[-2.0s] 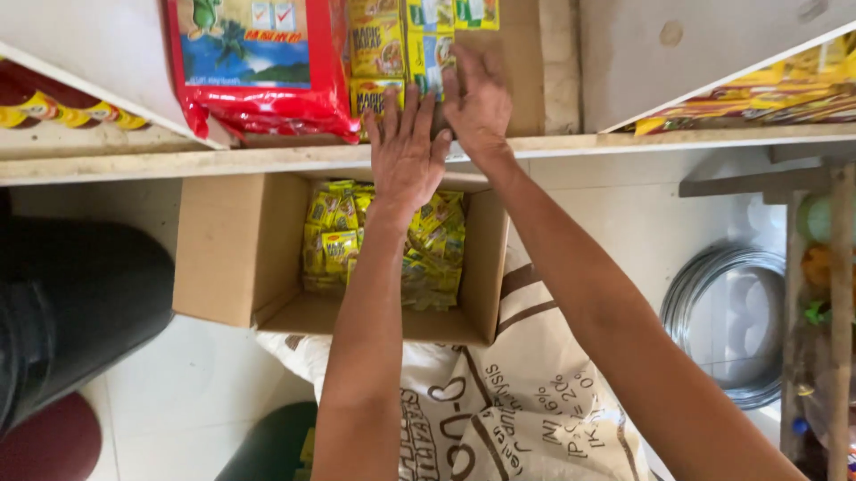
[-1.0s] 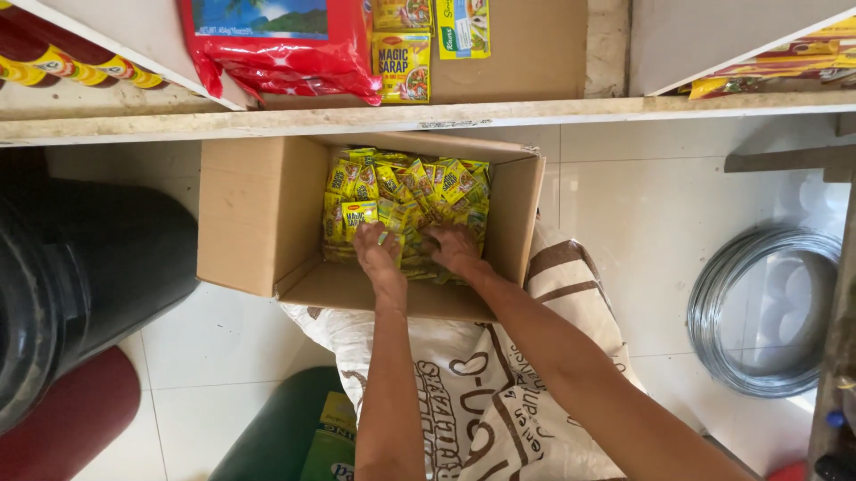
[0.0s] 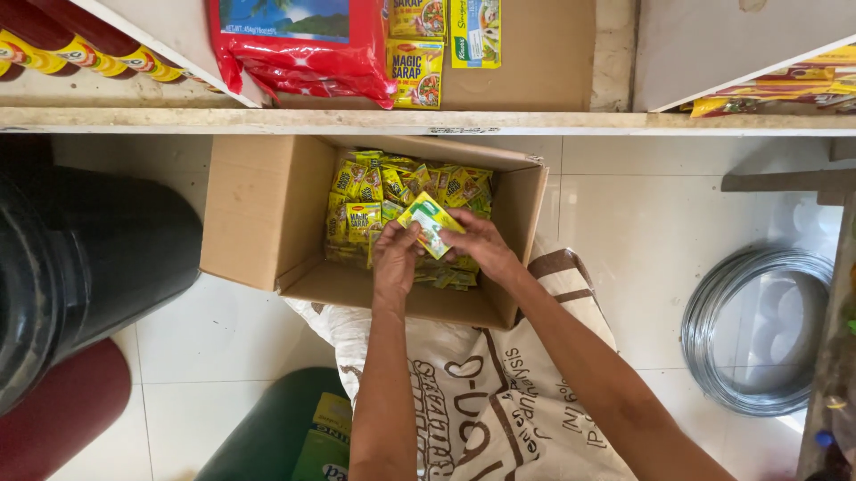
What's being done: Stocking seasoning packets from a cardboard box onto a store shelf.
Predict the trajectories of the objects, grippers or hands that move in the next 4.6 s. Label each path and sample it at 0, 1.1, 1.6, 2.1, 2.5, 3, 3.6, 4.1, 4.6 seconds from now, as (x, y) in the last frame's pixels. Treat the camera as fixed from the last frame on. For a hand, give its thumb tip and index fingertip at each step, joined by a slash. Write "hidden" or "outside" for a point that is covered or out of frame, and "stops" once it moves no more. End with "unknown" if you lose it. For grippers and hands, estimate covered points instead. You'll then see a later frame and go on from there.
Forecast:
yellow-green Knorr seasoning packet: (439, 230) hidden (427, 233) (522, 89) (535, 34) (534, 21) (529, 21) hidden hidden
yellow-blue Knorr seasoning packet: (475, 33) (475, 33) (475, 33) (475, 33) (474, 29) (469, 27) (468, 23) (476, 18) (461, 13)
left hand: (413, 224)/(405, 223) (398, 223)/(413, 214) (420, 238)/(407, 218) (460, 220)/(453, 199) (504, 95)/(504, 55) (509, 74)/(493, 31) (511, 69)/(492, 24) (509, 71)/(502, 22) (518, 71)/(508, 37)
right hand: (449, 223)/(440, 215) (449, 230)/(446, 221) (442, 241)/(443, 223) (537, 114)/(535, 104) (547, 51)/(577, 2) (530, 64)/(527, 23) (528, 67)/(525, 23) (520, 27)/outside outside

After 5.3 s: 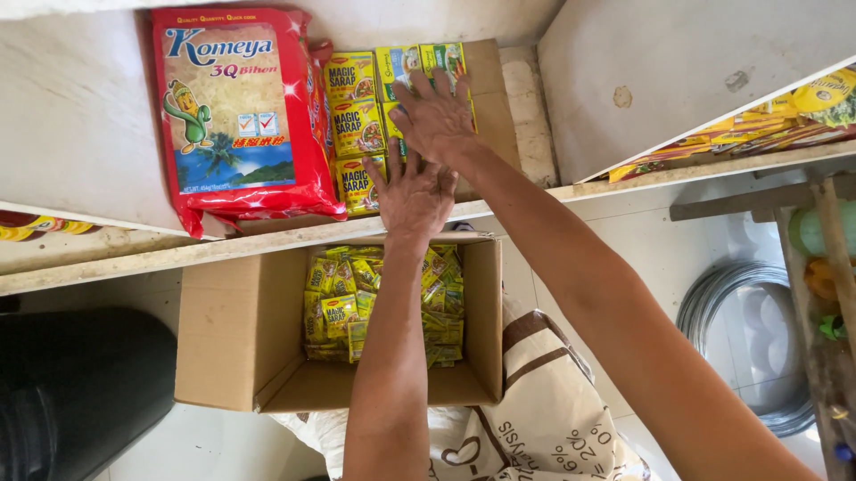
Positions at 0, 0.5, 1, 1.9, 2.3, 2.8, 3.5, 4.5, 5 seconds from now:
yellow-green Knorr seasoning packet: hidden hidden (445, 133) (454, 126) (452, 127) (463, 117) stops
yellow-blue Knorr seasoning packet: (399, 126) (397, 127) (406, 128) (409, 126) (407, 129) (417, 121) stops
left hand: (454, 174)/(435, 142) (452, 174)/(433, 140) (455, 175)/(426, 136) (445, 172)/(425, 149) (443, 170)/(420, 141) (365, 296)/(353, 271) (324, 344)/(331, 332) (338, 334)/(347, 322) (358, 321)/(378, 305)
right hand: (395, 115)/(397, 89) (399, 113)/(403, 79) (432, 103)/(440, 73) (460, 156)/(456, 123) (471, 144)/(467, 112) (468, 273)/(477, 276) (437, 307)/(429, 292) (431, 340)/(429, 328) (406, 353)/(395, 344)

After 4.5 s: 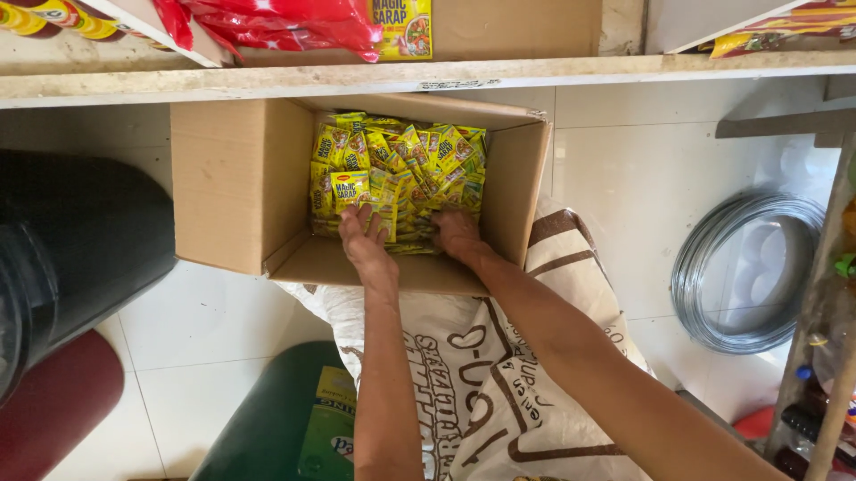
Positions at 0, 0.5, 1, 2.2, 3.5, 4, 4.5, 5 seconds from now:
yellow-purple Knorr seasoning packet: hidden (396, 217) (411, 232) (423, 198) (472, 8) outside outside outside
yellow-blue Knorr seasoning packet: hidden hidden (415, 236) (423, 228) (440, 174) (488, 108) hidden hidden
left hand: (342, 214)/(352, 205) (367, 199)/(389, 187) (380, 201)/(405, 189) (405, 205)/(405, 195) (429, 191)/(418, 166) (475, 121)/(474, 21) (468, 111)/(467, 22) (474, 117)/(464, 18)
right hand: (437, 239)/(435, 227) (419, 238)/(409, 226) (430, 218)/(417, 205) (431, 212)/(431, 183) (486, 27)/outside (483, 19)/outside (486, 13)/outside (485, 7)/outside

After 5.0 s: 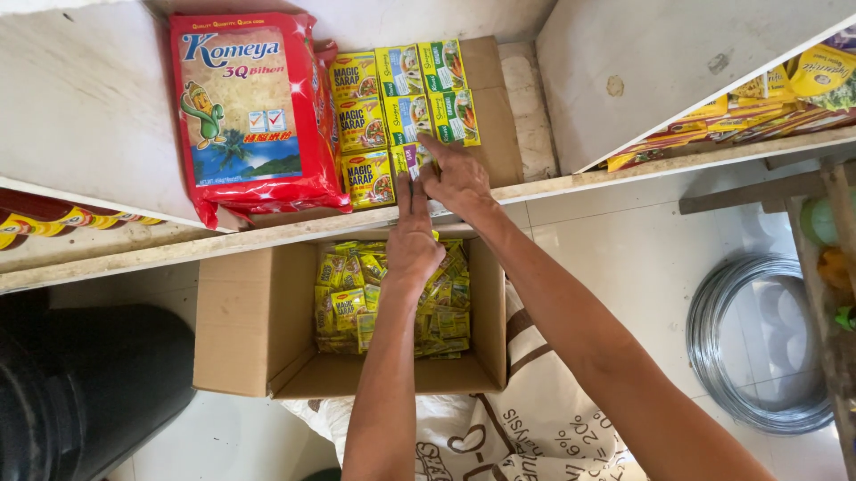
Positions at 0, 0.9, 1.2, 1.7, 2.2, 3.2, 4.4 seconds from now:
yellow-blue Knorr seasoning packet: hidden (472, 245) (472, 253) (462, 257) (469, 250) (483, 154) (456, 160)
yellow-purple Knorr seasoning packet: hidden (433, 275) (444, 285) (434, 279) (437, 286) (452, 290) hidden
left hand: (434, 245)/(413, 178) (426, 266)/(406, 241) (433, 267)/(433, 251) (445, 273)/(428, 255) (424, 283)/(419, 273) (442, 284)/(431, 272) (464, 234)/(462, 175)
right hand: (428, 168)/(424, 134) (484, 250)/(490, 236) (483, 282)/(466, 279) (502, 272)/(491, 235) (487, 266)/(482, 248) (495, 150)/(508, 116) (468, 145)/(470, 113)

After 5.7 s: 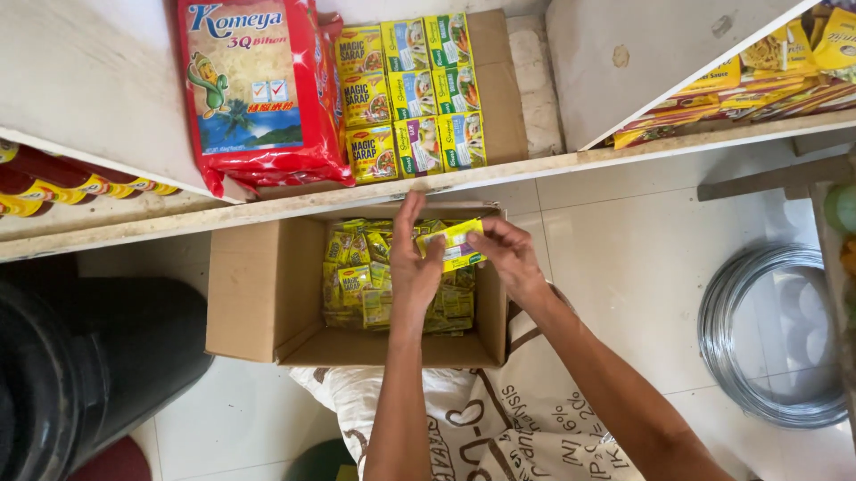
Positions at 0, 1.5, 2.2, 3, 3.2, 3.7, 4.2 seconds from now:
yellow-purple Knorr seasoning packet: (453, 246) (472, 237) (487, 221) (499, 45) (489, 44) (489, 42) (482, 40)
left hand: (443, 237)/(413, 192) (469, 263)/(455, 261) (472, 250)/(471, 253) (477, 231)/(455, 187) (470, 232)/(449, 186) (467, 235)/(448, 188) (463, 234)/(443, 187)
right hand: (473, 238)/(469, 231) (480, 254)/(481, 238) (493, 249)/(506, 225) (510, 61)/(516, 43) (505, 56)/(505, 40) stops

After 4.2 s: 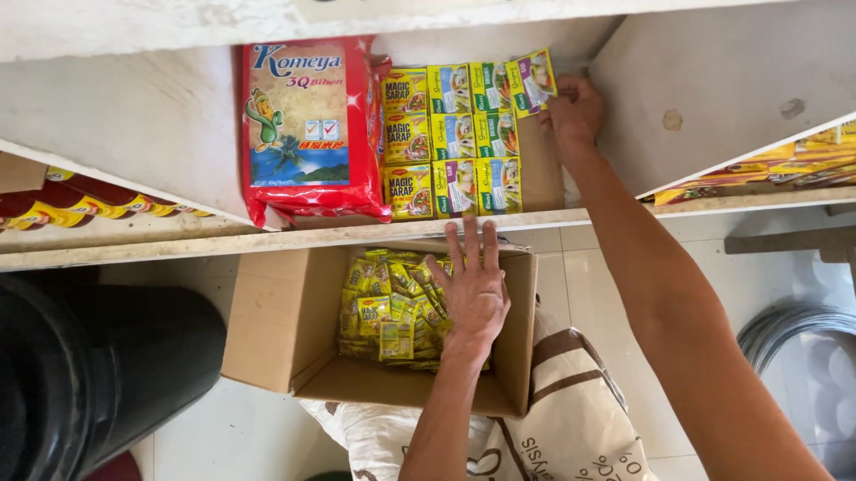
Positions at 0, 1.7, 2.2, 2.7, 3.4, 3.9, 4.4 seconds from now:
left hand: (501, 271)/(486, 223) (634, 398)/(614, 351) outside unknown
right hand: (550, 99)/(556, 83) (549, 200)/(551, 176) (522, 243)/(518, 225) (441, 334)/(430, 319) (454, 355)/(445, 331) (465, 320)/(471, 305) (444, 315)/(437, 312)

